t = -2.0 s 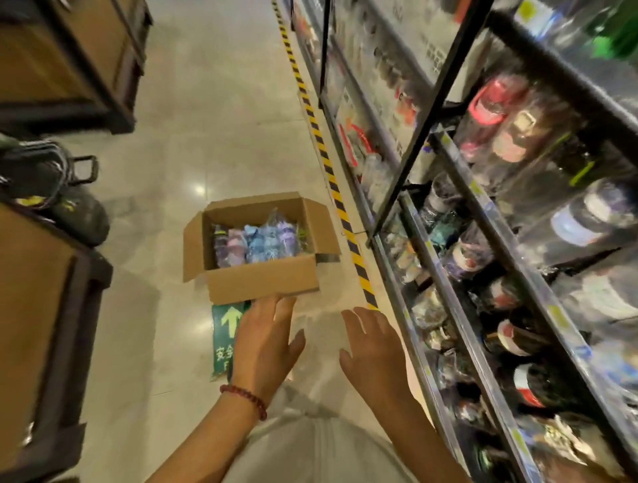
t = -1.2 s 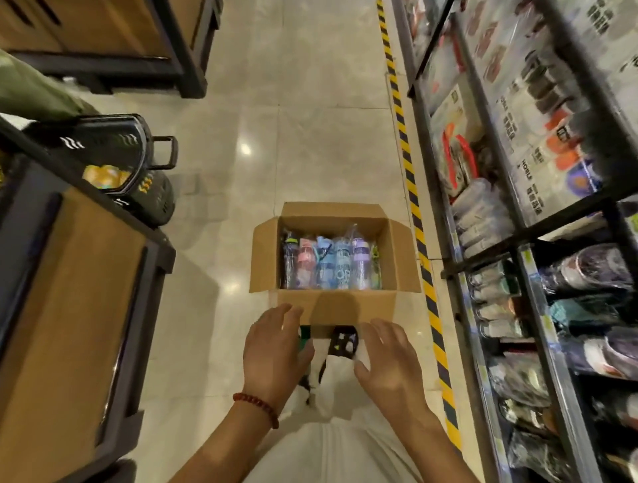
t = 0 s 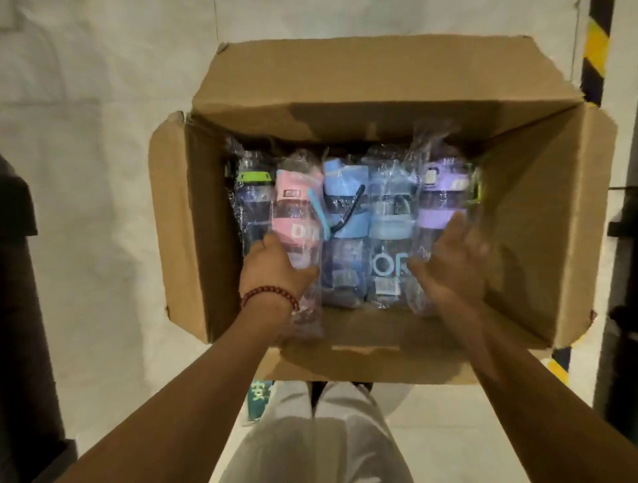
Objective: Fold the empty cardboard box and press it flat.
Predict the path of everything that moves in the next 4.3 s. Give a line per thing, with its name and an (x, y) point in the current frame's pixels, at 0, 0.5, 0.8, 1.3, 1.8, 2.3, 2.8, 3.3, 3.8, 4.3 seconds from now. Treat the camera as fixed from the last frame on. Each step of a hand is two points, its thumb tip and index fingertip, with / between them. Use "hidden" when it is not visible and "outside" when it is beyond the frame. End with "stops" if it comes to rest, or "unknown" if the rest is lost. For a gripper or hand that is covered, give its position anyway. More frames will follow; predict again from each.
pink bottle with blue strap: (297, 244) (301, 247) (308, 250) (301, 219) hidden hidden hidden hidden hidden hidden
clear bottle with lavender lid and band: (441, 227) (439, 232) (438, 240) (498, 243) hidden hidden hidden hidden hidden hidden
left hand: (317, 265)/(282, 240) (333, 258)/(278, 242) (331, 263)/(287, 242) (378, 225)/(293, 175) unknown
right hand: (403, 245)/(460, 214) (399, 244)/(445, 226) (408, 256)/(436, 242) (448, 266)/(500, 225) unknown

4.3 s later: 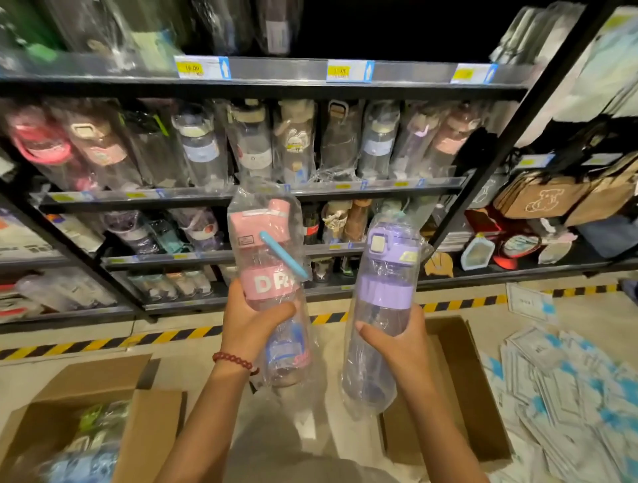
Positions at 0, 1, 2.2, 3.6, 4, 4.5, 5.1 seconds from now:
pink bottle with blue strap: (273, 294) outside outside outside outside stops
clear bottle with lavender lid and band: (382, 309) (302, 1) outside outside outside outside outside
left hand: (298, 305)/(268, 275) (236, 1)/outside outside (244, 23)/outside (230, 19)/outside (226, 21)/outside (223, 28)/outside
right hand: (356, 324)/(390, 296) (288, 18)/(304, 23) outside (278, 42)/(302, 15) (257, 34)/(290, 13) (250, 30)/(285, 15) (267, 35)/(300, 10)

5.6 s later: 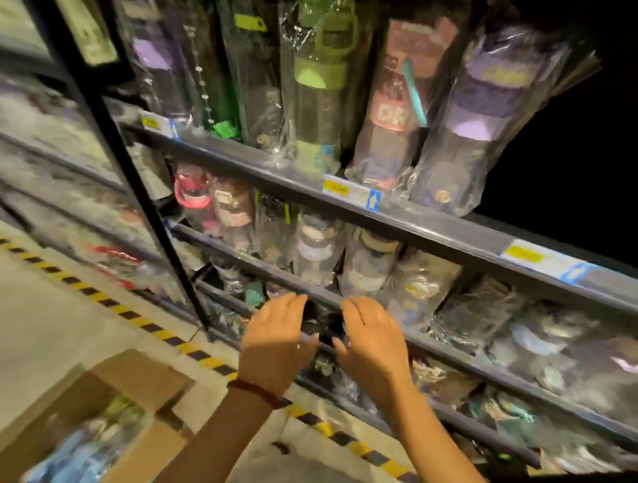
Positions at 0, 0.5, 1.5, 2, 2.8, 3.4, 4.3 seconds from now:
blue bottle with black strap: (55, 468) (55, 468) (55, 468) (55, 468) outside outside outside
pale blue bottle with lettering: (78, 446) (78, 446) (78, 446) (78, 446) (86, 465) (69, 467) outside
left hand: (316, 337)/(302, 302) outside outside outside outside outside outside
right hand: (338, 345)/(344, 310) outside outside outside outside/(92, 462) (57, 482)/(77, 452) outside

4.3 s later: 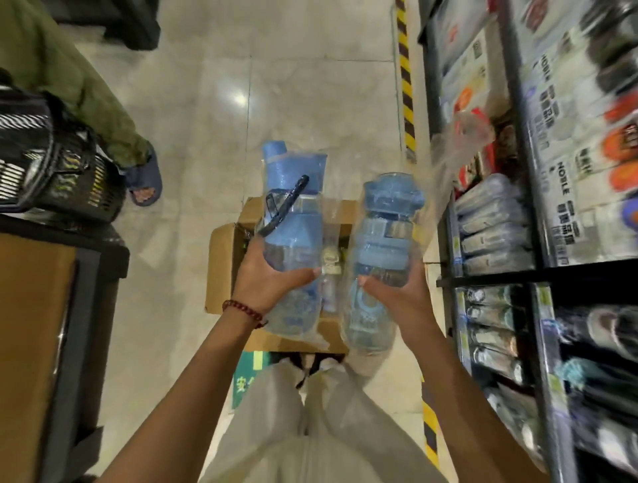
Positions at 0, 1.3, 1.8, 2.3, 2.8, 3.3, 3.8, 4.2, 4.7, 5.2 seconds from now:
blue bottle with black strap: (293, 241) (387, 458) outside hidden hidden hidden hidden hidden hidden hidden
pale blue bottle with lettering: (382, 261) outside outside outside hidden hidden hidden hidden hidden hidden
left hand: (317, 272)/(286, 231) outside/(392, 390) outside outside unknown
right hand: (355, 280)/(390, 245) outside outside outside unknown

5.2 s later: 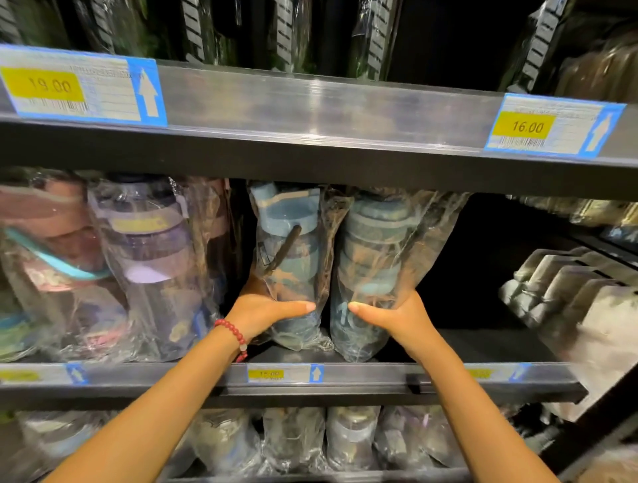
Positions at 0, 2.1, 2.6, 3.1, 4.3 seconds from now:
blue bottle with black strap: (292, 264) (283, 242) (284, 241) (284, 241) hidden
pale blue bottle with lettering: (370, 274) (349, 247) (350, 243) (350, 243) hidden
left hand: (314, 307)/(304, 287) (294, 281)/(261, 246) (289, 303)/(266, 290) outside unknown
right hand: (350, 305)/(361, 278) (327, 287)/(358, 257) (349, 287)/(368, 268) outside unknown

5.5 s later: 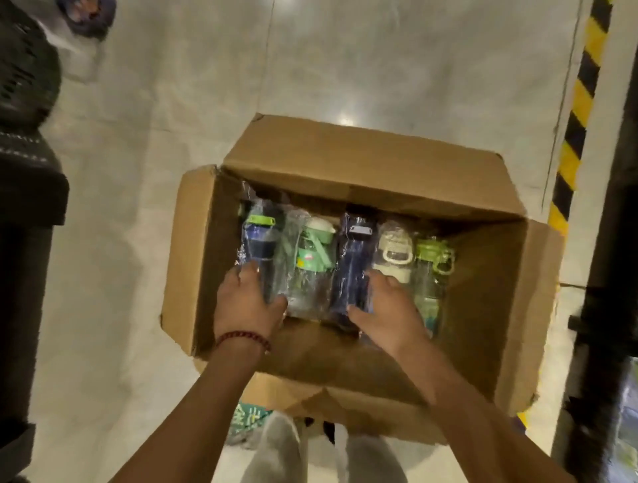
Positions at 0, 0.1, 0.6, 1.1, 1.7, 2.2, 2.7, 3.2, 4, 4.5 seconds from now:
gray bottle with lime latch: (258, 249) (258, 249) (265, 256) (280, 260) (275, 276) (263, 320) hidden hidden hidden hidden
dark purple bottle: (353, 269) (353, 269) (350, 267) (347, 267) (347, 283) (445, 339) hidden hidden hidden hidden
left hand: (281, 295)/(252, 262) (282, 290)/(245, 256) (289, 277)/(252, 272) (298, 281)/(259, 253) (300, 289)/(264, 266) (336, 350)/(244, 266) unknown
right hand: (348, 301)/(364, 266) (343, 293)/(358, 270) (333, 269)/(360, 270) (329, 271)/(367, 264) (323, 292)/(358, 277) (388, 380)/(458, 272) unknown

